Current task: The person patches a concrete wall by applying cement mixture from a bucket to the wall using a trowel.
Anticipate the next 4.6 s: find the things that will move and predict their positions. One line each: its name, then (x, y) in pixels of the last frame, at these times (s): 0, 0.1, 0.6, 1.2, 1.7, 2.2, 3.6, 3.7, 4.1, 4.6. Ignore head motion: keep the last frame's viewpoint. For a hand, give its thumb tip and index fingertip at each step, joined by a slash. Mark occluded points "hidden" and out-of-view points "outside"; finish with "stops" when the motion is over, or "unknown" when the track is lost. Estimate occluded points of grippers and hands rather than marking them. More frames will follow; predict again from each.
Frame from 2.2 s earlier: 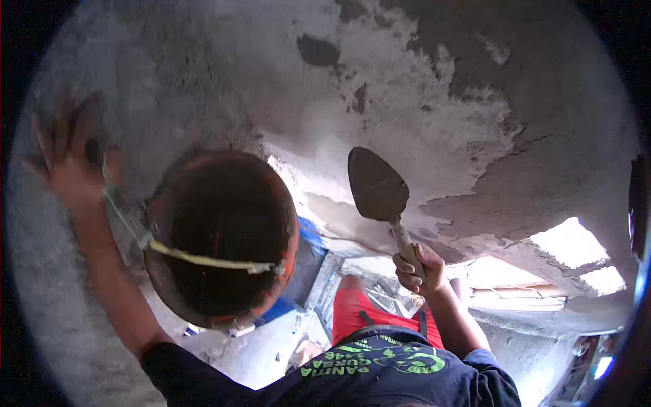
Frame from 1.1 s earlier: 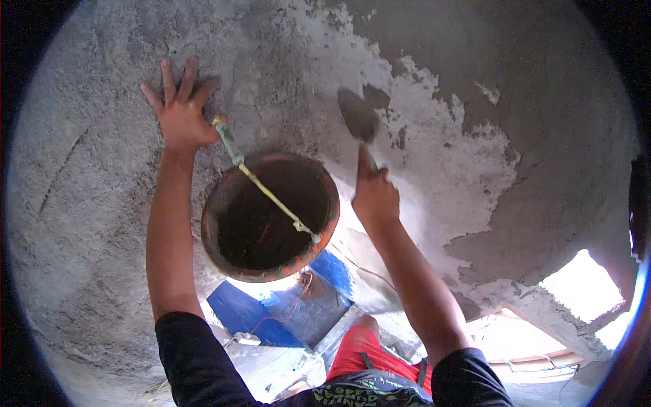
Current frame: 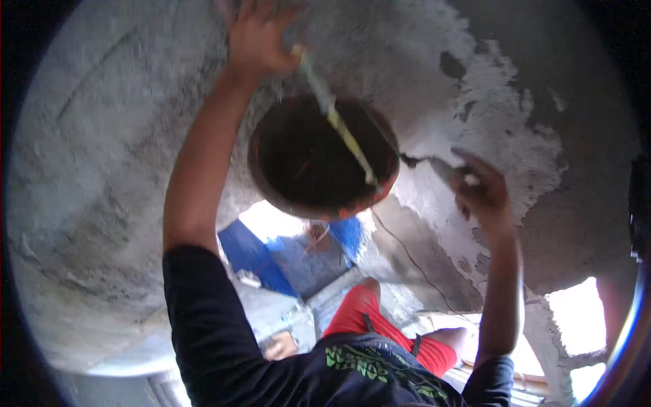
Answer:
cement bucket with yellow handle: (323, 157) (324, 176) (372, 289) (378, 283) (380, 293) (373, 301) (394, 305) (394, 303) (386, 295) (389, 291)
metal trowel: (393, 142) (407, 162) (423, 273) (415, 259) (439, 224) (406, 272) (376, 311) (375, 305) (397, 300) (470, 29)
left hand: (321, 45)/(304, 2) (310, 83)/(323, 47) (386, 239)/(377, 238) (394, 290)/(379, 290) (369, 262)/(358, 246) (341, 298)/(354, 248) (377, 278)/(368, 282) (376, 276)/(368, 281) (351, 264)/(348, 270) (363, 259)/(357, 266)
right hand: (454, 183)/(455, 153) (455, 216)/(455, 189) (426, 319)/(427, 301) (417, 309)/(423, 295) (407, 287)/(415, 281) (396, 322)/(397, 307) (397, 318)/(399, 316) (396, 319)/(398, 317) (430, 326)/(423, 322) (486, 118)/(485, 76)

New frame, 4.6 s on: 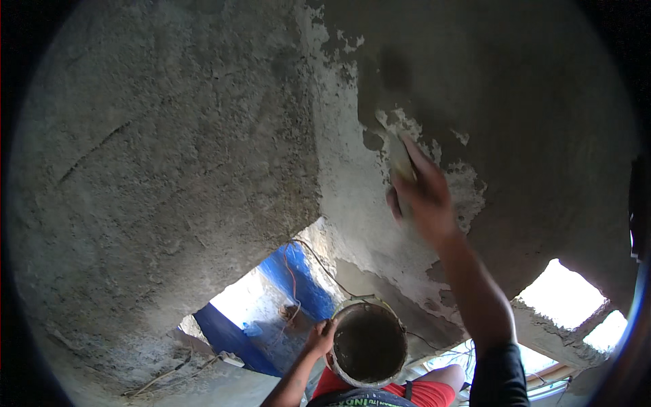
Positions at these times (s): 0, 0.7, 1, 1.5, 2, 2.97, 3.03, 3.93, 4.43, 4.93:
cement bucket with yellow handle: (366, 344) (354, 338) (358, 338) (357, 337) (358, 338) (364, 337) (361, 338) (357, 330) (366, 338) (367, 344)
metal trowel: (378, 110) (338, 51) outside (339, 54) (356, 46) outside (362, 8) (385, 259) (430, 325) (402, 346)
left hand: (335, 320)/(332, 328) (316, 324)/(314, 335) (322, 324)/(321, 333) (320, 325)/(317, 335) (323, 324)/(322, 333) (327, 323)/(323, 333) (325, 324)/(322, 333) (319, 325)/(315, 328) (336, 313)/(331, 316) (339, 318)/(335, 323)
right hand: (397, 177)/(398, 143) (341, 90)/(340, 76) (347, 32)/(347, 22) (352, 91)/(354, 85) (368, 77)/(368, 69) (369, 21)/(370, 18) (371, 35)/(372, 31) (405, 293)/(407, 275) (436, 355)/(416, 353) (418, 373)/(414, 364)

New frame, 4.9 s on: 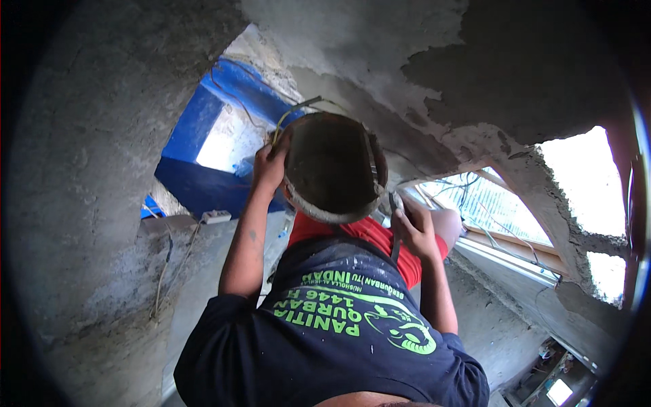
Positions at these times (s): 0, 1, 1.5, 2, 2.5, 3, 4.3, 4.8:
cement bucket with yellow handle: (333, 168) (322, 164) (313, 163) (310, 163) (314, 161) (321, 167) (354, 180) (361, 187)
metal trowel: (375, 171) (392, 214) (376, 178) (358, 190) (416, 219) (407, 167) (362, 234) (351, 202)
left hand: (288, 141)/(289, 147) (272, 139)/(276, 144) (265, 142)/(269, 144) (261, 145)/(266, 147) (259, 145)/(266, 150) (270, 146)/(272, 149) (324, 152)/(315, 163) (338, 159)/(327, 169)
right hand: (399, 211)/(394, 196) (419, 255)/(417, 233) (396, 214)/(386, 226) (377, 220)/(373, 234) (427, 232)/(436, 221) (436, 194)/(437, 174) (419, 231)/(412, 228) (380, 211)/(382, 207)

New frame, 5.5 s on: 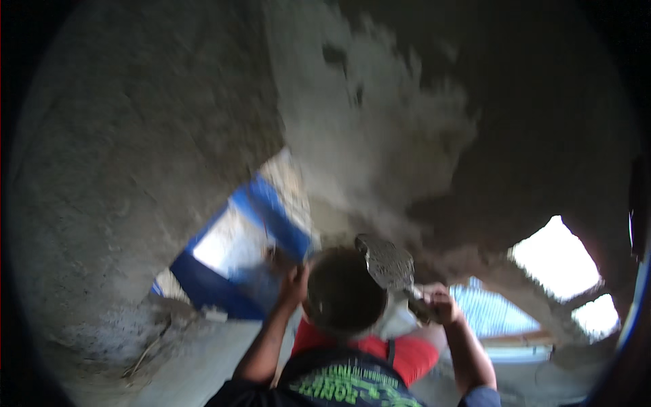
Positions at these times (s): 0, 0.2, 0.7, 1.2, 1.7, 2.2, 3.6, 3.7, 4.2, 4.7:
cement bucket with yellow handle: (345, 291) (349, 287) (344, 280) (338, 281) (338, 281) (341, 281) (357, 298) (355, 300) (351, 287) (336, 284)
metal trowel: (391, 268) (391, 156) outside outside outside (309, 33) (350, 306) (343, 310) (357, 297) (336, 62)
left hand: (311, 262)/(310, 262) (314, 261)/(311, 269) (308, 258)/(307, 270) (301, 259)/(302, 271) (303, 262)/(303, 272) (306, 260)/(304, 272) (332, 279)/(326, 283) (336, 280)/(326, 286) (308, 264)/(307, 274) (294, 263)/(298, 268)
right hand: (433, 297)/(417, 301) (418, 232)/(405, 208) outside outside (313, 34)/(310, 12) (327, 82)/(325, 62) (373, 311)/(372, 307) (363, 313)/(364, 309) (392, 310)/(388, 316) (371, 143)/(364, 114)

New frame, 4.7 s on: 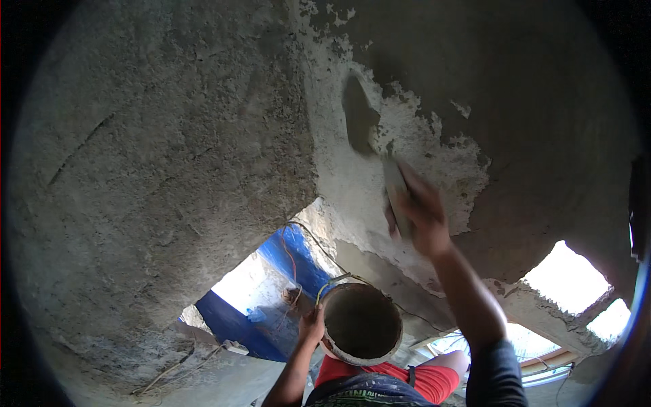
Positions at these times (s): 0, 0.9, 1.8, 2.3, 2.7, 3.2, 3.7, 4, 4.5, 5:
cement bucket with yellow handle: (360, 324) (352, 323) (352, 321) (356, 323) (354, 323) (351, 322) (356, 323) (347, 326) (348, 323) (355, 320)
metal trowel: (366, 126) (321, 95) (329, 80) (338, 79) outside (315, 82) (332, 51) (359, 160) (400, 321) (408, 331)
left hand: (320, 305)/(323, 309) (313, 309)/(317, 318) (314, 309)/(318, 318) (317, 309)/(319, 318) (314, 310)/(317, 319) (313, 311)/(316, 322) (318, 309)/(320, 318) (309, 315)/(312, 322) (310, 305)/(310, 313) (323, 300)/(321, 306)
right hand: (397, 195)/(390, 170) (337, 141)/(335, 110) (345, 117)/(345, 101) (344, 123)/(346, 103) (319, 44)/(319, 39) (327, 118)/(329, 109) (340, 96)/(335, 69) (376, 207)/(372, 179) (421, 348)/(404, 347) (429, 358)/(412, 361)

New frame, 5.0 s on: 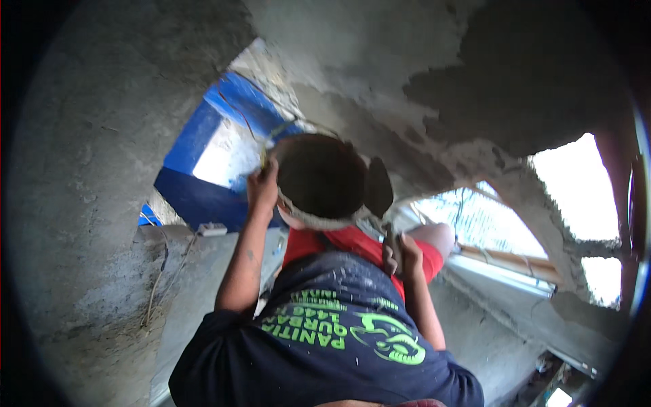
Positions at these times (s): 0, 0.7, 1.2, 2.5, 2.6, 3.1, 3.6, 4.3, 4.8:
cement bucket with yellow handle: (317, 181) (317, 184) (303, 183) (326, 200) (323, 199) (322, 202) (326, 200) (321, 194) (321, 191)
metal trowel: (380, 195) outside (318, 40) (331, 210) (326, 214) (319, 216) (324, 195) (311, 210) (321, 50)
left hand: (275, 161)/(277, 168) (273, 170)/(272, 177) (257, 181)/(260, 191) (291, 193)/(287, 197) (288, 193)/(285, 198) (282, 195)/(279, 202) (285, 191)/(282, 199) (274, 187)/(271, 200) (276, 183)/(277, 193)
right hand: (406, 234)/(386, 234) outside (322, 80)/(330, 75) (366, 218)/(367, 215) (355, 216)/(354, 213) (343, 221)/(346, 217) (345, 204)/(347, 212) (350, 212)/(350, 215) (375, 119)/(351, 109)

